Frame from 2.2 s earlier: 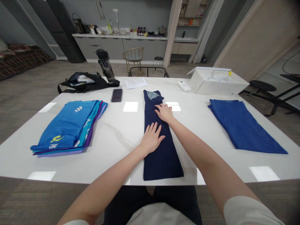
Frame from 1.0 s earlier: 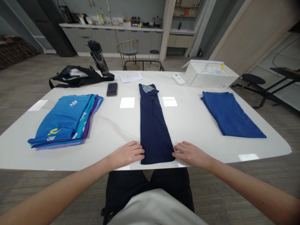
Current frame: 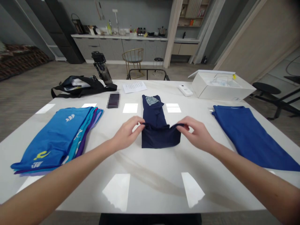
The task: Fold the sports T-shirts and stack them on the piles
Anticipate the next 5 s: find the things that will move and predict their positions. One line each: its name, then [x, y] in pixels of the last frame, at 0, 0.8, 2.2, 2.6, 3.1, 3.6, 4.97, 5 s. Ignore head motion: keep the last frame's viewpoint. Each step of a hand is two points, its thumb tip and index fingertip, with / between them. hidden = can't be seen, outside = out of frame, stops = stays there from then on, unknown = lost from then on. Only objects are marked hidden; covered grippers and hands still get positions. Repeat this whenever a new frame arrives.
navy T-shirt: [158, 127] [155, 112] [153, 110] [153, 110] [153, 114] [154, 136] [153, 143] [153, 143]
right hand: [178, 127]/[176, 127] [160, 92]/[161, 94] [157, 120]/[158, 112] [165, 130]/[165, 122] [165, 131]/[163, 130] [162, 131]/[157, 126] [160, 160]/[157, 146] [161, 162]/[157, 148]

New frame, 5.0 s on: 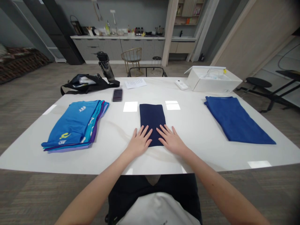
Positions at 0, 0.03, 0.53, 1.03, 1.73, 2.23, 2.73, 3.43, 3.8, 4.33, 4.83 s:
navy T-shirt: [153, 122] [153, 122] [153, 122] [153, 125] [161, 119] [264, 132] [275, 142] [239, 116] [241, 118] [236, 116] [236, 116]
left hand: [151, 140]/[152, 130] [150, 142]/[152, 132] [139, 136]/[141, 131] unknown
right hand: [159, 139]/[157, 129] [160, 140]/[157, 130] [168, 134]/[166, 131] [155, 109]/[162, 111] [173, 104]/[172, 102] outside/[286, 111] [297, 119]/[284, 121] unknown

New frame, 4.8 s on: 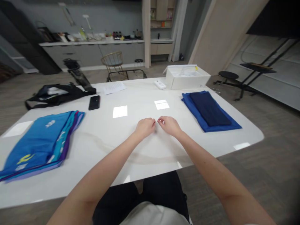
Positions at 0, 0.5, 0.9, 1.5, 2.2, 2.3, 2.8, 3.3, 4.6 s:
blue Yantai Marathon T-shirt: [37, 140] [37, 140] [33, 140] [83, 117] [136, 123] [138, 123] [135, 131] [140, 133] [132, 124]
left hand: [153, 123]/[154, 125] [69, 131]/[73, 130] [49, 139]/[53, 140] [103, 122]/[101, 119] [139, 131]/[140, 128] [136, 133]/[136, 130] [128, 135]/[132, 129] [113, 125]/[116, 126] [122, 117]/[120, 110]
right hand: [159, 121]/[159, 122] [83, 129]/[83, 130] [60, 129]/[60, 131] [116, 107]/[117, 108] [148, 132]/[147, 126] [142, 134]/[143, 127] [142, 138]/[145, 140] [160, 134]/[159, 133] [149, 106]/[152, 107]

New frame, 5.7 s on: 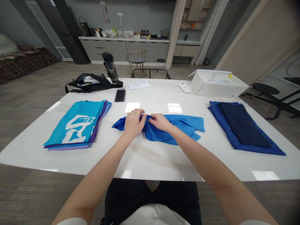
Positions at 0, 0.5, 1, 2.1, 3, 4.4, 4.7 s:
blue Yantai Marathon T-shirt: [158, 129] [163, 127] [160, 122] [158, 136] [154, 132] [154, 127] [154, 126]
left hand: [147, 117]/[145, 116] [154, 128]/[154, 126] [127, 122]/[130, 120] [149, 148]/[151, 148] [140, 110]/[138, 110] [123, 99]/[122, 95] [141, 100]/[143, 100]
right hand: [148, 119]/[151, 123] [160, 119]/[165, 122] unknown

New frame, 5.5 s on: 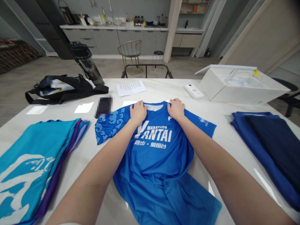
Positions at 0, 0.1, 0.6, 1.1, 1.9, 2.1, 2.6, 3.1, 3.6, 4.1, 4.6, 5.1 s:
blue Yantai Marathon T-shirt: [155, 158] [155, 158] [154, 147] [156, 146] [157, 154] [158, 158] [161, 169] [161, 173] [160, 171] [160, 172] [160, 173] [162, 170]
left hand: [146, 106]/[143, 101] [141, 103]/[139, 101] [138, 94]/[139, 93] [149, 102]/[150, 101] [168, 208]/[168, 197] outside outside outside outside outside outside [130, 154]/[129, 146]
right hand: [168, 103]/[169, 101] [169, 103]/[170, 104] [169, 94]/[169, 96] [160, 102]/[161, 102] [173, 200]/[171, 192] outside outside outside outside outside outside [190, 149]/[189, 147]

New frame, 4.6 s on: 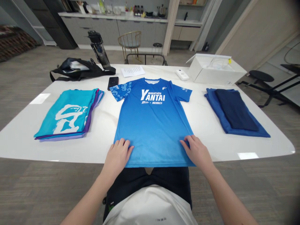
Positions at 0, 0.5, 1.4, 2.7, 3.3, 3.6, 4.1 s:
left hand: [132, 147]/[129, 147] [135, 104]/[135, 101] [140, 86]/[137, 83] [146, 105]/[144, 99] [154, 135]/[153, 124] [147, 145]/[147, 132] [140, 146]/[140, 132]
right hand: [181, 141]/[184, 143] [172, 103]/[172, 104] [168, 84]/[169, 84] [170, 102]/[173, 97] [158, 131]/[157, 122] [164, 141]/[164, 130] [174, 147]/[174, 136]

